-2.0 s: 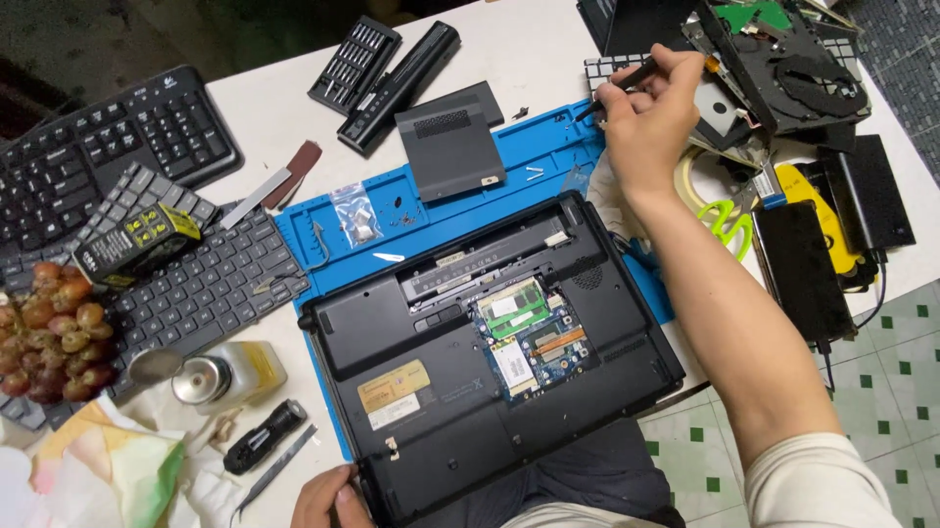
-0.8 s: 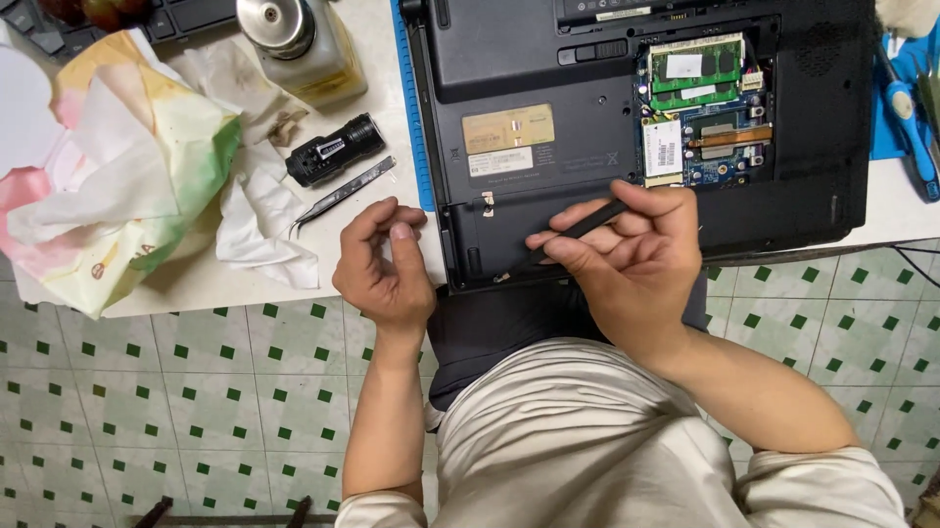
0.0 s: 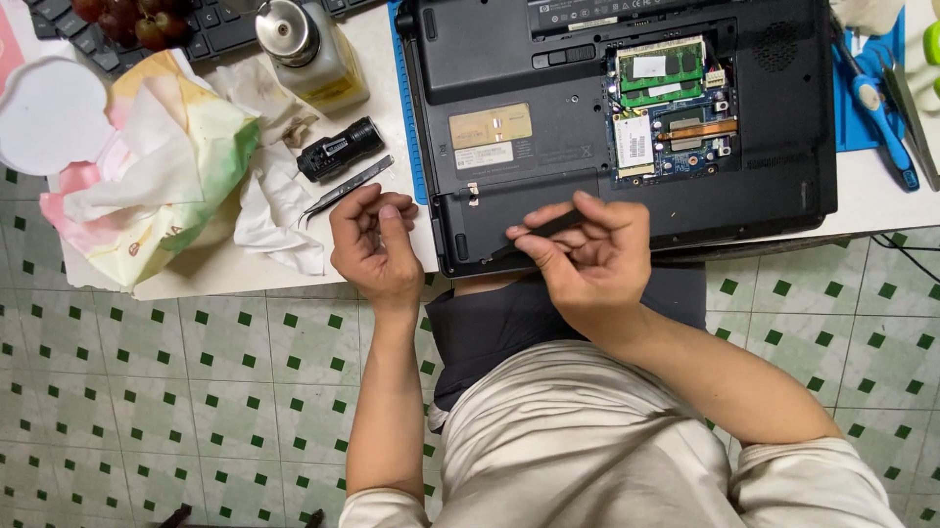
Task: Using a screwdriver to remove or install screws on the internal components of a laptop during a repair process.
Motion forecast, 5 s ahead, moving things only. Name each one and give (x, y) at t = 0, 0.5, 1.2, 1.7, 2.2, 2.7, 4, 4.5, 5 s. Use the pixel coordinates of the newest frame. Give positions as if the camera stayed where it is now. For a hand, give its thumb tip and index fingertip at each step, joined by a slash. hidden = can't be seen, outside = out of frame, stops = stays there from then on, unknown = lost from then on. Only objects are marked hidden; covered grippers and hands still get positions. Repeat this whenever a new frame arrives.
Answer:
black precision screwdriver: (551, 227) (521, 266) hidden hidden hidden hidden hidden hidden (480, 269)
left hand: (384, 204)/(377, 191) (387, 205)/(387, 194) (391, 205)/(396, 197) stops
right hand: (525, 241)/(581, 195) (489, 268)/(519, 254) (478, 276)/(473, 264) (470, 276)/(448, 274) (473, 269)/(470, 253) (463, 283)/(443, 277) (464, 276)/(459, 251) (468, 279)/(447, 283) (470, 275)/(478, 262)

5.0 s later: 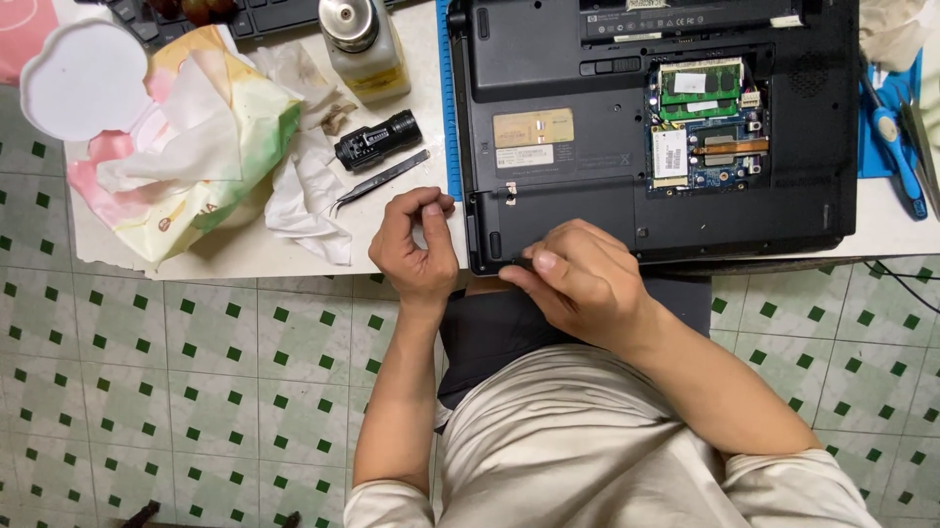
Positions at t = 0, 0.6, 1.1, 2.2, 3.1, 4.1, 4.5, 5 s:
black precision screwdriver: (529, 265) (525, 269) (572, 249) (535, 229) (535, 230) (511, 261) (487, 269) (476, 271)
left hand: (427, 201)/(438, 195) (427, 200)/(438, 194) (429, 200)/(441, 194) (409, 200)/(416, 192) stops
right hand: (514, 272)/(533, 258) (513, 279)/(518, 273) (546, 261)/(598, 217) (516, 250)/(568, 187) (514, 250)/(568, 187) (490, 273)/(521, 238) (480, 282)/(488, 264) (479, 273)/(472, 254)

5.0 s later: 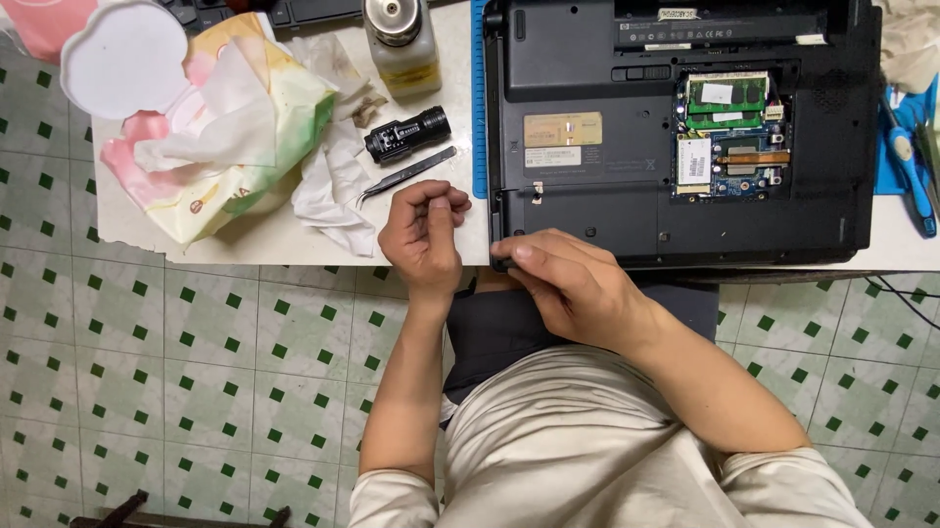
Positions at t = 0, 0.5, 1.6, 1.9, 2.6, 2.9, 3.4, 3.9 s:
black precision screwdriver: (507, 263) (517, 261) (517, 256) (524, 255) (508, 267) (515, 257) (540, 253) (558, 244)
right hand: (507, 265)/(505, 245) (509, 267)/(525, 250) (502, 270)/(526, 247) (512, 268)/(536, 254) (513, 279)/(500, 252) (495, 271)/(502, 241) (524, 261)/(524, 237) (517, 256)/(578, 228)

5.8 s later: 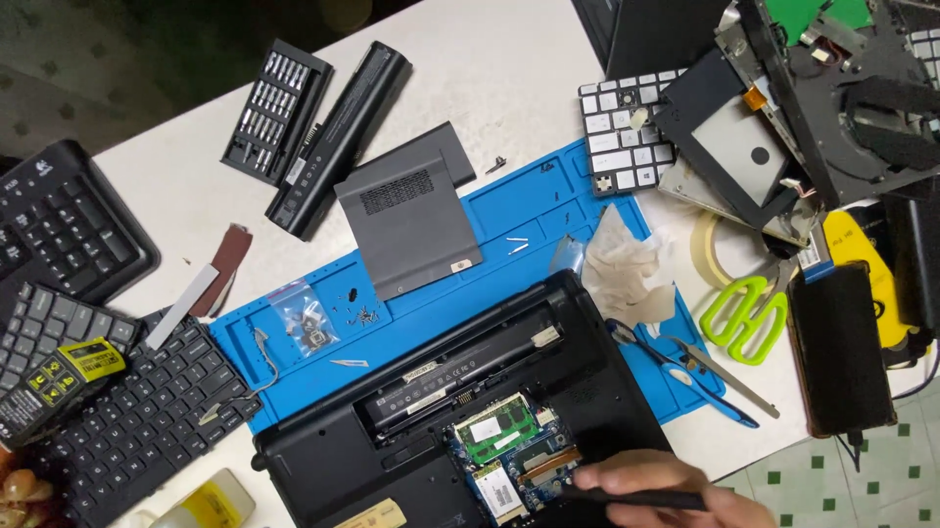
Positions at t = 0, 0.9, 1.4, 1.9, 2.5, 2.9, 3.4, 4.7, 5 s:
black precision screwdriver: (643, 499) (610, 160) (612, 152) (602, 236) outside outside outside outside outside
tiny screw: hidden hidden (552, 193) (522, 283) outside outside outside outside outside
right hand: (680, 510)/(658, 487) (596, 162)/(633, 128) (596, 153)/(638, 117) (593, 235)/(648, 201) outside outside outside outside outside

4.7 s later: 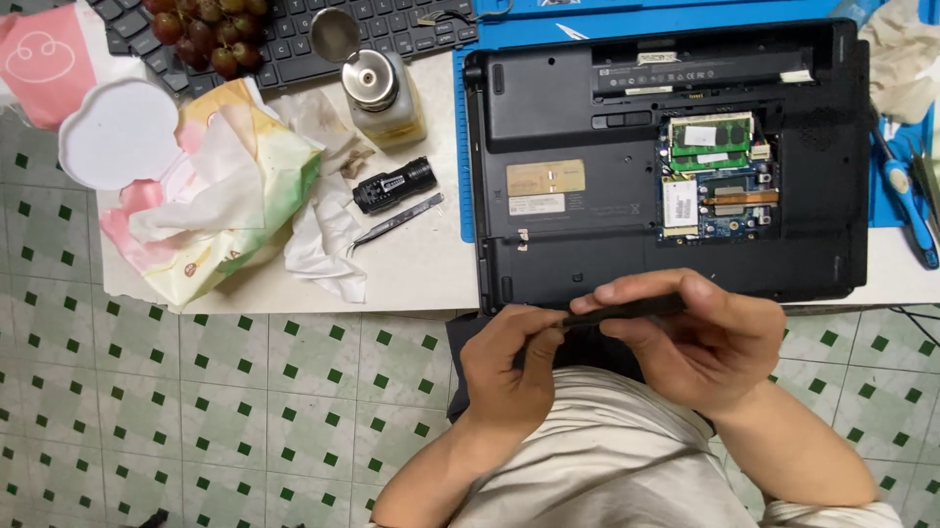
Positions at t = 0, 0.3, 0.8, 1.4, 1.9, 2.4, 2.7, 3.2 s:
black precision screwdriver: (632, 309) (571, 265) (535, 234) (505, 240) (495, 235) (487, 228) (481, 230) (472, 229)
tiny screw: (560, 326) (509, 283) (471, 245) hidden hidden hidden hidden hidden
left hand: (552, 326)/(562, 318) (501, 284)/(513, 280) (483, 260)/(474, 236) (470, 262)/(446, 240) stops
right hand: (625, 333)/(696, 278) (560, 289)/(625, 235) (533, 251)/(581, 205) (495, 249)/(510, 224) (488, 245)/(498, 223) (481, 237)/(491, 205) (479, 241)/(485, 212) (485, 247)/(482, 216)

